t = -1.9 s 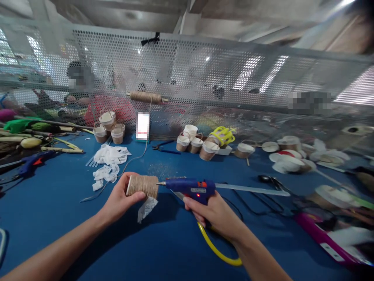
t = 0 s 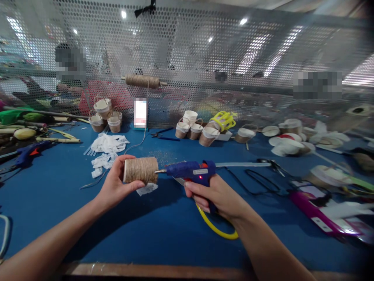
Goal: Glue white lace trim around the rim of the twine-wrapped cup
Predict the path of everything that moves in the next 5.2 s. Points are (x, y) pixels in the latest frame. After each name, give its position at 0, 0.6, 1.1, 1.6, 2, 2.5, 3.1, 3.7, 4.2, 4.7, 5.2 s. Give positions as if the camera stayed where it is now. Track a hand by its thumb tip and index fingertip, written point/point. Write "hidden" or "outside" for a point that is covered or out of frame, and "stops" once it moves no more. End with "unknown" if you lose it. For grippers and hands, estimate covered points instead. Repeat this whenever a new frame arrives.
twine-wrapped cup: (141, 170) (140, 167) (148, 172) (164, 171) (166, 171) (166, 171) (163, 172) (156, 181) (150, 181) (154, 185) (167, 167)
white lace strip: (147, 188) (148, 184) (153, 192) (162, 192) (166, 191) (167, 189) (166, 192) (172, 201) (161, 191) (163, 192) (174, 173)
blue hot glue gun: (192, 172) (190, 156) (189, 161) stops
left hand: (142, 181)/(132, 160) (142, 173)/(135, 163) (150, 179)/(146, 170) (145, 128)/(143, 119) (140, 115)/(141, 100) (141, 116)/(143, 102) (153, 138)/(154, 136) (158, 183)/(159, 169) (146, 170)/(156, 174) (150, 170)/(163, 177) (155, 191)/(156, 167)
right hand: (184, 183)/(189, 193) (186, 160)/(195, 167) (171, 159)/(176, 172) (175, 166)/(178, 174) (177, 167)/(181, 176) (179, 167)/(185, 177) (177, 168)/(177, 175) (177, 168)/(169, 181) (169, 193)/(164, 187) (167, 188)/(166, 189) (176, 170)/(177, 172)

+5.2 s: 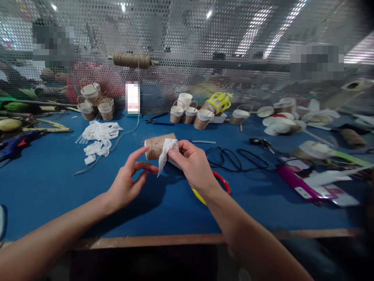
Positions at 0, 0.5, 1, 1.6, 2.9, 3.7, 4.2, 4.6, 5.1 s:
twine-wrapped cup: (159, 147) (150, 153) (139, 171) (137, 176) (136, 180) (141, 175) (144, 171) (143, 165) (144, 170)
white lace strip: (167, 152) (158, 158) (135, 153) (138, 158) (141, 166) (142, 160) (143, 161) (145, 167) (144, 158)
left hand: (148, 171)/(149, 147) (151, 170)/(161, 170) (131, 145)/(127, 146) (135, 148)/(130, 150) (144, 154)/(138, 159) (143, 149)/(151, 160) (146, 158)/(145, 152) (147, 164)/(144, 150) (140, 153)/(143, 151)
right hand: (168, 149)/(169, 152) (158, 159)/(160, 163) (152, 173)/(154, 175) (152, 179)/(155, 181) (149, 187)/(157, 192) (153, 172)/(155, 175) (152, 168)/(153, 168) (152, 167)/(152, 168) (159, 160)/(155, 155)

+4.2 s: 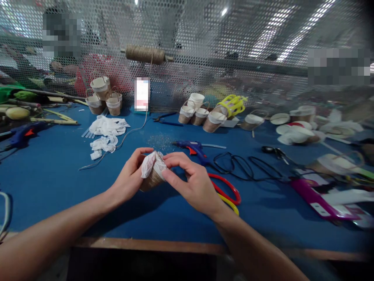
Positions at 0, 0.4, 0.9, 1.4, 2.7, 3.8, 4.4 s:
twine-wrapped cup: (153, 173) (153, 167) (153, 171) (153, 175) (154, 163) (149, 159) (148, 154)
white lace strip: (153, 162) (154, 169) (153, 159) (153, 161) (160, 168) (156, 163) (156, 162)
left hand: (156, 159)/(154, 153) (156, 165)/(153, 150) (150, 153)/(151, 151) (153, 154)/(156, 157) (159, 162)/(160, 153) (156, 156)/(151, 153) (158, 157)/(148, 150)
right hand: (163, 171)/(164, 171) (163, 170)/(163, 171) (172, 164)/(167, 157) (165, 166)/(164, 159) (169, 167)/(167, 156) (190, 144)/(191, 148) (195, 156)/(199, 154)

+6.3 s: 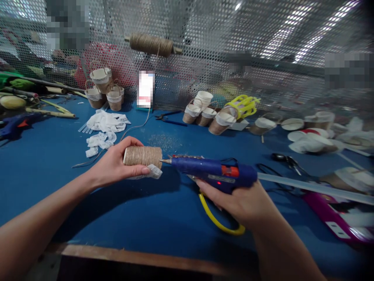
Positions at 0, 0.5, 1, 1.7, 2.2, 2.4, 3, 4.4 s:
twine-wrapped cup: (143, 157) (144, 160) (144, 159) (144, 158) (143, 155) (144, 159) (144, 159) (146, 164)
white lace strip: (153, 172) (155, 175) (155, 174) (154, 174) (154, 171) (154, 175) (155, 175) (158, 182)
blue hot glue gun: (215, 173) (217, 169) (215, 170) (219, 171) (219, 174) (221, 171) (219, 174) (223, 169)
left hand: (151, 168)/(142, 151) (151, 174)/(143, 153) (150, 172)/(142, 152) (151, 170)/(143, 152) (150, 167)/(141, 150) (151, 171)/(143, 151) (151, 171)/(143, 153) (150, 185)/(148, 150)
right hand: (197, 182)/(198, 188) (198, 181)/(205, 189) (195, 181)/(204, 189) (196, 182)/(202, 190) (197, 185)/(204, 194) (198, 181)/(219, 203) (197, 184)/(201, 190) (199, 180)/(205, 186)

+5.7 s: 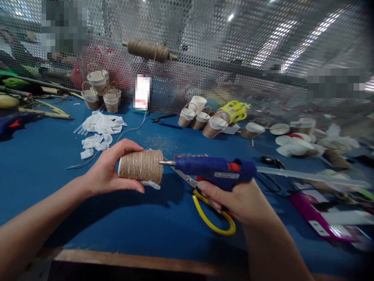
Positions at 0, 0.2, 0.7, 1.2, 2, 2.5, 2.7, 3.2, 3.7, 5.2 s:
twine-wrapped cup: (141, 166) (143, 169) (141, 167) (143, 169) (143, 165) (141, 161) (143, 167) (143, 169) (142, 157) (155, 168)
white lace strip: (152, 185) (153, 188) (152, 186) (154, 189) (153, 182) (152, 178) (154, 186) (155, 190) (144, 167) (161, 168)
blue hot glue gun: (216, 170) (218, 168) (219, 168) (215, 170) (214, 172) (214, 173) (217, 170) (212, 158) (200, 146) (195, 157)
left hand: (145, 191)/(142, 152) (144, 194)/(145, 156) (144, 191)/(144, 154) (144, 196)/(145, 155) (150, 184)/(142, 155) (147, 181)/(138, 151) (147, 195)/(141, 154) (145, 199)/(141, 154) (137, 148)/(139, 156) (150, 181)/(159, 178)
right hand: (194, 180)/(200, 184) (195, 177)/(201, 184) (196, 176)/(201, 182) (192, 181)/(197, 186) (190, 182)/(193, 186) (189, 184)/(198, 193) (194, 181)/(201, 190) (193, 169)/(193, 176) (196, 151)/(199, 160) (166, 166)/(166, 163)

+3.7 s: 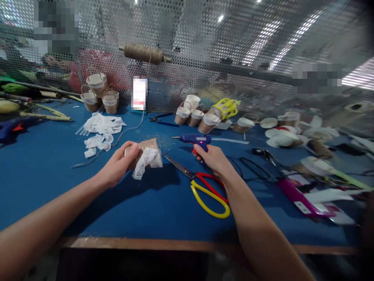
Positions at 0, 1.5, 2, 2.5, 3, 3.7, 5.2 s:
twine-wrapped cup: (144, 151) (156, 161) (148, 174) (147, 178) (148, 180) (147, 182) (145, 170)
white lace strip: (146, 161) (162, 160) (147, 158) (148, 159) (151, 162) (154, 168) (153, 159)
blue hot glue gun: (196, 141) (191, 149) stops
left hand: (140, 143)/(141, 151) (153, 173)/(161, 168) (143, 151)/(143, 152) (140, 147)/(138, 149) (142, 149)/(140, 151) (147, 155)/(143, 157) (141, 146)/(158, 166)
right hand: (193, 146)/(195, 154) (166, 158)/(166, 156) (162, 169)/(161, 170) (163, 174)/(163, 174) (164, 175)/(165, 177) (165, 179)/(166, 180) (178, 160)/(176, 160)

